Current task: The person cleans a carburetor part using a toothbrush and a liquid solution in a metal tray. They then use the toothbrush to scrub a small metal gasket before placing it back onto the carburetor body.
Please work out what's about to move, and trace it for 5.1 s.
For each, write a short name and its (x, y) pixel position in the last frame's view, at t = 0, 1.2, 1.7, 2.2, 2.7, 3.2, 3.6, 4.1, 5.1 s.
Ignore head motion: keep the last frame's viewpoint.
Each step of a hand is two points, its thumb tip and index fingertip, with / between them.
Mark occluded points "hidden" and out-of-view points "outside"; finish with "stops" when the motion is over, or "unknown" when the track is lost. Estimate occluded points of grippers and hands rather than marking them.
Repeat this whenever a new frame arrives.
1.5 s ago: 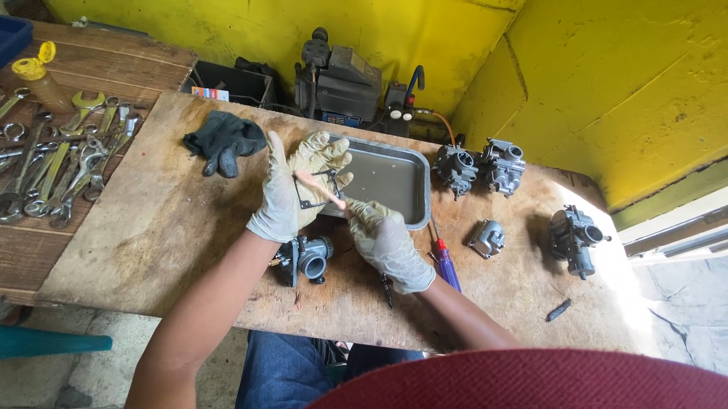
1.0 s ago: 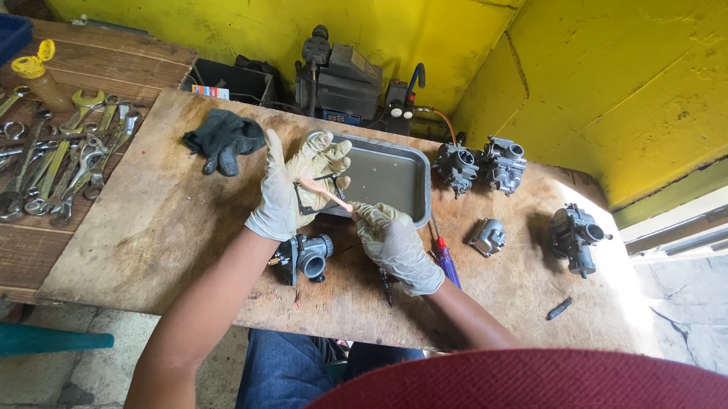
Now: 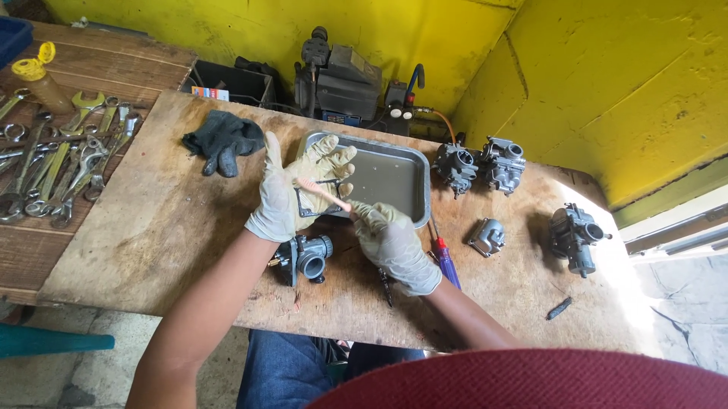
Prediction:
pink toothbrush: (342, 204) (347, 215) (361, 200) (347, 198) (339, 203) (349, 198) (335, 210) (352, 197) (348, 200)
thin black square gasket: (318, 198) (317, 199) (312, 190) (310, 189) (312, 189) (314, 192) (312, 191) (311, 189) (303, 181)
left hand: (260, 145)/(324, 131) (255, 140)/(324, 128) (261, 138)/(315, 128) (278, 143)/(311, 127) (272, 140)/(309, 125) (261, 137)/(318, 128) (262, 135)/(315, 126) (264, 137)/(317, 129) (253, 144)/(313, 126)
right hand: (365, 221)/(357, 212) (361, 227)/(353, 219) (370, 214)/(363, 200) (363, 218)/(355, 204) (356, 226)/(347, 211) (361, 210)/(354, 199) (345, 224)/(336, 205) (361, 211)/(354, 197) (355, 213)/(351, 202)

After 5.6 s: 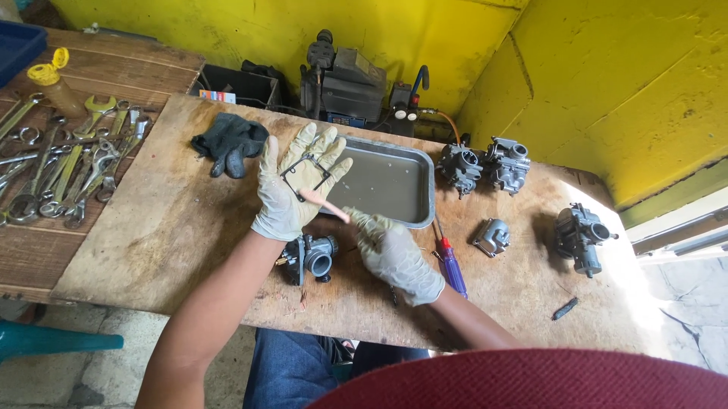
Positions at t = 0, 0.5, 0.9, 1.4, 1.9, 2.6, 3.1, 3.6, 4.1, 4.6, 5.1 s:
pink toothbrush: (342, 216) (341, 217) (350, 207) (365, 201) (371, 196) (376, 193) (375, 190) (364, 199) (383, 191) (380, 202) (354, 217)
thin black square gasket: (305, 177) (303, 180) (307, 179) (309, 177) (320, 174) (332, 179) (340, 183) (339, 184) (337, 185) (325, 179) (321, 179)
left hand: (268, 133)/(322, 127) (267, 137)/(317, 123) (264, 136)/(317, 126) (290, 143)/(317, 126) (319, 185)/(324, 129) (326, 193)/(336, 138) (333, 198)/(349, 143) (334, 197)/(349, 142) (330, 199)/(348, 141) (321, 189)/(334, 135) (316, 166)/(332, 129)
right hand: (358, 235)/(351, 223) (350, 235)/(348, 225) (366, 224)/(360, 222) (377, 221)/(375, 215) (384, 211)/(374, 192) (386, 208)/(382, 192) (383, 204)/(379, 193) (368, 213)/(365, 209) (391, 205)/(384, 188) (394, 221)/(386, 203) (368, 231)/(366, 225)

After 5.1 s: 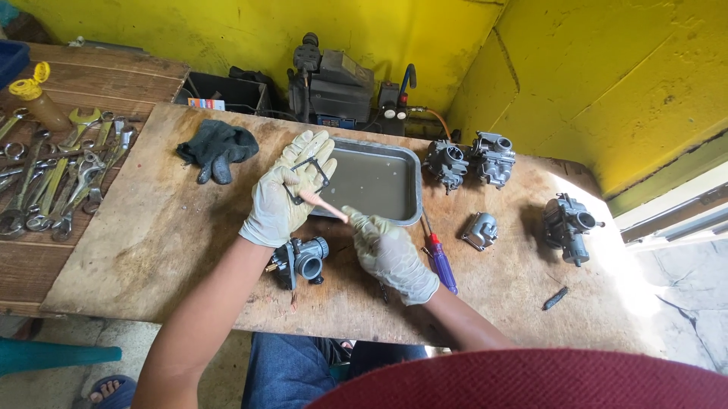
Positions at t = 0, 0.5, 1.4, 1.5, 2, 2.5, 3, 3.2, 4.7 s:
pink toothbrush: (342, 217) (344, 212) (334, 194) (346, 177) (342, 159) (397, 178) (378, 190) (379, 190) (348, 190)
thin black square gasket: (305, 181) (305, 181) (307, 189) (318, 180) (320, 182) (319, 181) (319, 181) (317, 180) (325, 181)
left hand: (299, 169)/(314, 131) (299, 175)/(311, 132) (276, 150)/(331, 143) (266, 148)/(331, 146) (272, 148)/(338, 149) (271, 152)/(341, 152) (271, 150)/(342, 152) (269, 151)/(340, 151) (334, 194)/(350, 160)
right hand: (356, 231)/(355, 225) (353, 221)/(355, 225) (337, 204)/(334, 198) (344, 203)/(338, 196) (338, 184)/(336, 170) (404, 198)/(399, 192) (390, 202)/(395, 199) (394, 204)/(396, 198) (366, 209)/(355, 195)

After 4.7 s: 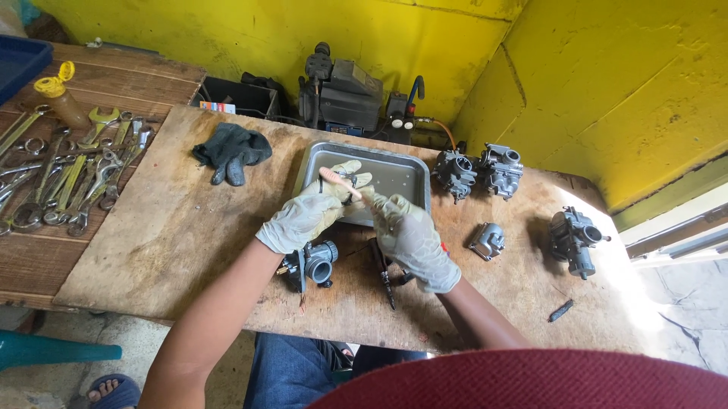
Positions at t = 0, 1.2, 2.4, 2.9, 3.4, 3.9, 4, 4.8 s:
pink toothbrush: (359, 195) (354, 212) (377, 210) (387, 197) (384, 197) (389, 195) (389, 194) (357, 203)
thin black square gasket: (338, 186) (337, 187) (325, 178) (331, 180) (334, 184) (334, 183) (335, 184) (333, 191)
left hand: (347, 199)/(363, 166) (344, 216)/(368, 176) (315, 158)/(346, 150) (323, 164)/(347, 153) (327, 169)/(354, 161) (330, 169)/(352, 160) (329, 170)/(351, 159) (319, 159)/(355, 165)
right hand: (376, 215)/(366, 201) (372, 233)/(362, 215) (395, 224)/(390, 222) (405, 215)/(393, 195) (402, 215)/(392, 196) (406, 214)/(397, 195) (406, 213)/(397, 195) (369, 223)/(362, 207)

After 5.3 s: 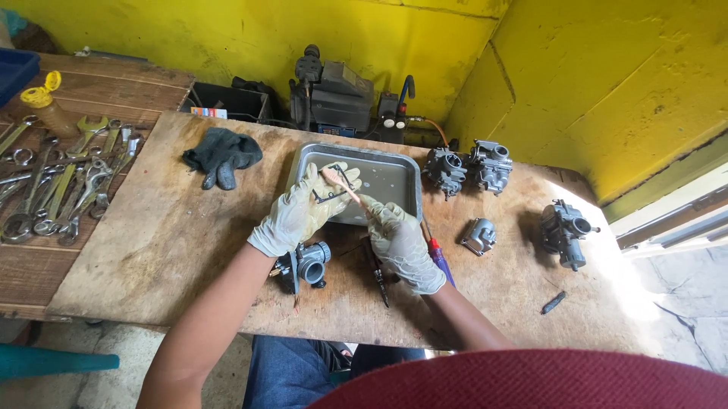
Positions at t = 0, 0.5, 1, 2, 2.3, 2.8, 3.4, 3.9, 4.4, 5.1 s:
pink toothbrush: (357, 199) (380, 182) (370, 204) (382, 210) stops
thin black square gasket: (330, 184) (331, 186) (325, 181) hidden hidden (346, 246) (367, 242) (365, 242) (363, 243) (363, 229)
silver carburetor body: (303, 265) (303, 265) (303, 265) (296, 266) (296, 264) (311, 257) (334, 252) (332, 260) stops
left hand: (312, 164)/(340, 163) (317, 171)/(336, 162) (311, 165)/(334, 159) (284, 154)/(334, 158) (280, 149)/(331, 155) (270, 145)/(323, 149) (317, 171)/(355, 181) (339, 214)/(363, 204) (329, 278)/(366, 214) (334, 292)/(370, 230)
right hand: (369, 218)/(362, 203) (391, 204)/(381, 183) (374, 206)/(368, 194) (303, 279)/(300, 251) (309, 275)/(305, 252) (311, 261)/(321, 236) (341, 260)/(349, 232) (333, 266)/(345, 236) (342, 263)/(354, 232) (376, 229)/(373, 213)

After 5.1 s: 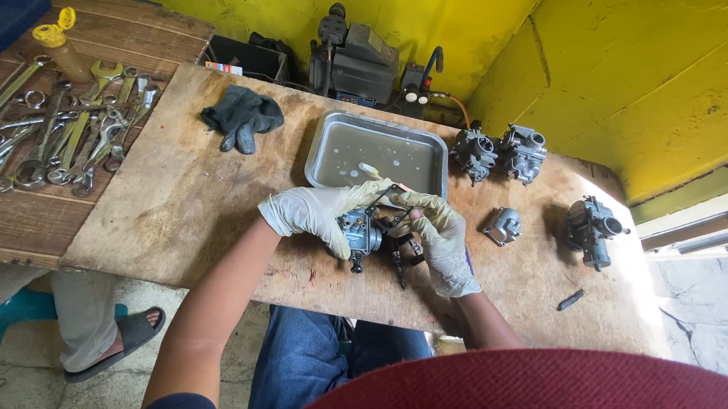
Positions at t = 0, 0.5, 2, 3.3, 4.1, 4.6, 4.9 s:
right hand: (403, 209)/(401, 192) (401, 215)/(399, 204) (408, 214)/(409, 189) (403, 209)/(409, 187) (410, 204)/(418, 187) stops

